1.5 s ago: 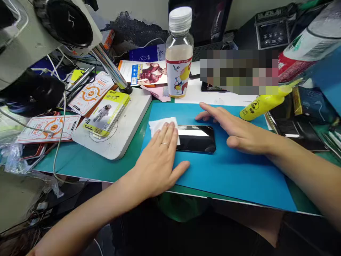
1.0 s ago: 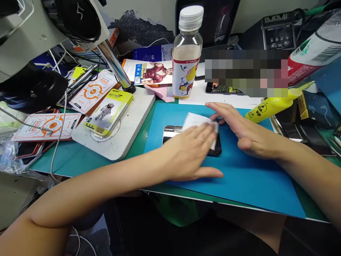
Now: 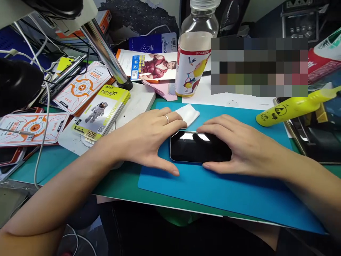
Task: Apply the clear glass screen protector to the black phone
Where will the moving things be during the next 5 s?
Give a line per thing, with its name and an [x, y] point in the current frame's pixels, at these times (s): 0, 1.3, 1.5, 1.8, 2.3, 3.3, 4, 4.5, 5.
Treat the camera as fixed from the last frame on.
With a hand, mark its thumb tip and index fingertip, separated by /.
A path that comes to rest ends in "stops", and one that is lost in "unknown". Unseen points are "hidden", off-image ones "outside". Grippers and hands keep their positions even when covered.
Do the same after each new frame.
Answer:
black-screened smartphone: [201, 147] [193, 140] [201, 141] [202, 141] [198, 138] [199, 143] stops
left hand: [184, 178]/[185, 129] [215, 191]/[203, 127] [214, 191]/[210, 125] [211, 193]/[209, 113] [207, 191]/[204, 116] [206, 206]/[207, 118] [205, 205]/[209, 118] stops
right hand: [204, 161]/[197, 133] [202, 171]/[195, 123] [199, 181]/[195, 122] [237, 164]/[213, 76] [204, 161]/[168, 98] [204, 170]/[167, 98] [205, 166]/[174, 96] [205, 171]/[173, 97] [205, 169]/[171, 97]

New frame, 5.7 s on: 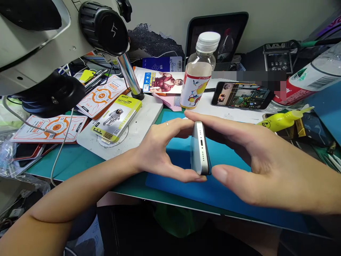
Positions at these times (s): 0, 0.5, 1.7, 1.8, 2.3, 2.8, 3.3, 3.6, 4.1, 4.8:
black-screened smartphone: [200, 148] [200, 148] [199, 148] [199, 148] [197, 147] [196, 147] [194, 146] stops
left hand: [203, 194]/[209, 129] [202, 189]/[209, 129] [203, 184]/[207, 130] [203, 184]/[208, 130] [201, 180]/[205, 129] [197, 179]/[201, 130] [200, 180]/[203, 127] [198, 178]/[203, 128] [197, 176]/[205, 126] [198, 174]/[206, 126]
right hand: [206, 164]/[183, 112] [207, 164]/[182, 112] [209, 171]/[178, 124] [209, 169]/[177, 121] [208, 165]/[177, 118] [208, 168]/[179, 116] [209, 167]/[176, 120] [208, 171]/[182, 110] [213, 174]/[180, 117] [209, 168]/[183, 113]

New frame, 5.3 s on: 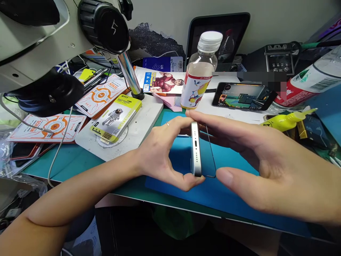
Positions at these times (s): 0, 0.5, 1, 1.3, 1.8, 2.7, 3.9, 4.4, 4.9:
black-screened smartphone: [196, 149] [195, 149] [195, 148] [194, 146] [194, 146] [202, 165] [201, 167] stops
clear glass screen protector: [207, 151] [205, 150] [206, 150] [208, 151] [257, 128] [252, 112] [213, 131] stops
left hand: [201, 178]/[205, 127] [202, 180]/[203, 127] [202, 181]/[204, 127] [199, 176]/[205, 131] [200, 178]/[199, 129] [187, 175]/[195, 149] [171, 128]/[170, 127] [172, 129]/[170, 128] [169, 126]/[170, 127]
right hand: [208, 164]/[182, 110] [208, 179]/[187, 114] [208, 182]/[193, 127] [212, 179]/[198, 123] [264, 146]/[270, 96] [261, 135]/[296, 94] [219, 144]/[215, 117] [222, 141]/[216, 115] unknown

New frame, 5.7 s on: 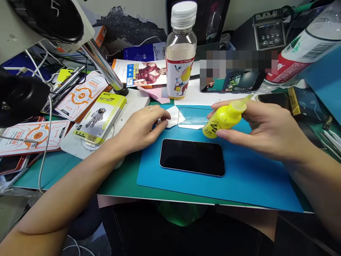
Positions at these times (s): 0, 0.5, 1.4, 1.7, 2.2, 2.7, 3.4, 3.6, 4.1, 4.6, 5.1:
yellow needle-tip squeeze bottle: [221, 121] [240, 118] [245, 119] [224, 138] [214, 145] [205, 148] stops
left hand: [166, 121]/[169, 121] [175, 130]/[175, 128] [174, 129]/[174, 129] [172, 127]/[174, 127] [160, 120]/[168, 124] [160, 120]/[167, 125] [161, 121]/[167, 125] [161, 121]/[168, 126] [161, 121]/[167, 125] [164, 123]/[170, 128] [176, 179]/[188, 139]
right hand: [214, 132]/[210, 116] [229, 130]/[230, 114] [235, 132]/[227, 116] [217, 152]/[208, 122] [212, 153]/[198, 136] [202, 155]/[189, 142] stops

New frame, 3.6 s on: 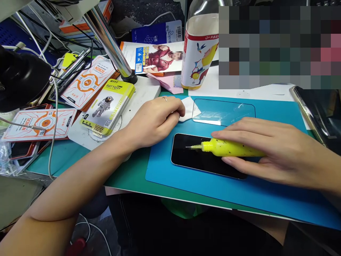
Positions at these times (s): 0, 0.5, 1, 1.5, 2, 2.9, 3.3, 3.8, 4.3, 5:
black-screened smartphone: [208, 156] [208, 156] [208, 156] [208, 156] [208, 155] [204, 147] stops
yellow needle-tip squeeze bottle: [235, 148] [235, 149] [235, 149] [234, 148] [249, 144] [264, 145] [265, 146] [266, 145] stops
left hand: [175, 113]/[182, 119] [175, 113]/[182, 119] [179, 116]/[185, 122] [190, 180]/[207, 136] [187, 162]/[200, 139] [184, 157]/[192, 137] [184, 157]/[188, 138] [184, 157]/[188, 140] stops
right hand: [228, 153]/[210, 140] [226, 154]/[208, 141] [226, 154]/[208, 141] [226, 155]/[209, 140] [240, 149]/[221, 138] [255, 148]/[239, 135] [255, 147]/[239, 138] [256, 148]/[240, 137] [259, 146]/[242, 135] [257, 148]/[242, 137]

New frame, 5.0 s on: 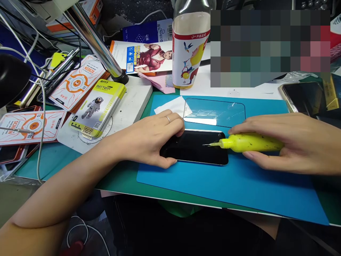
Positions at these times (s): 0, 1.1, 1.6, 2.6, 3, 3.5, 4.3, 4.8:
yellow needle-tip squeeze bottle: [254, 143] [260, 134] [259, 136] [257, 144] [257, 144] [264, 140] [259, 141] [259, 141]
right hand: [244, 146]/[231, 136] [261, 138]/[250, 123] [259, 142]/[247, 124] [246, 148]/[232, 136] [247, 149]/[233, 138] [250, 147]/[234, 134] [247, 146]/[233, 134] [247, 146]/[233, 135]

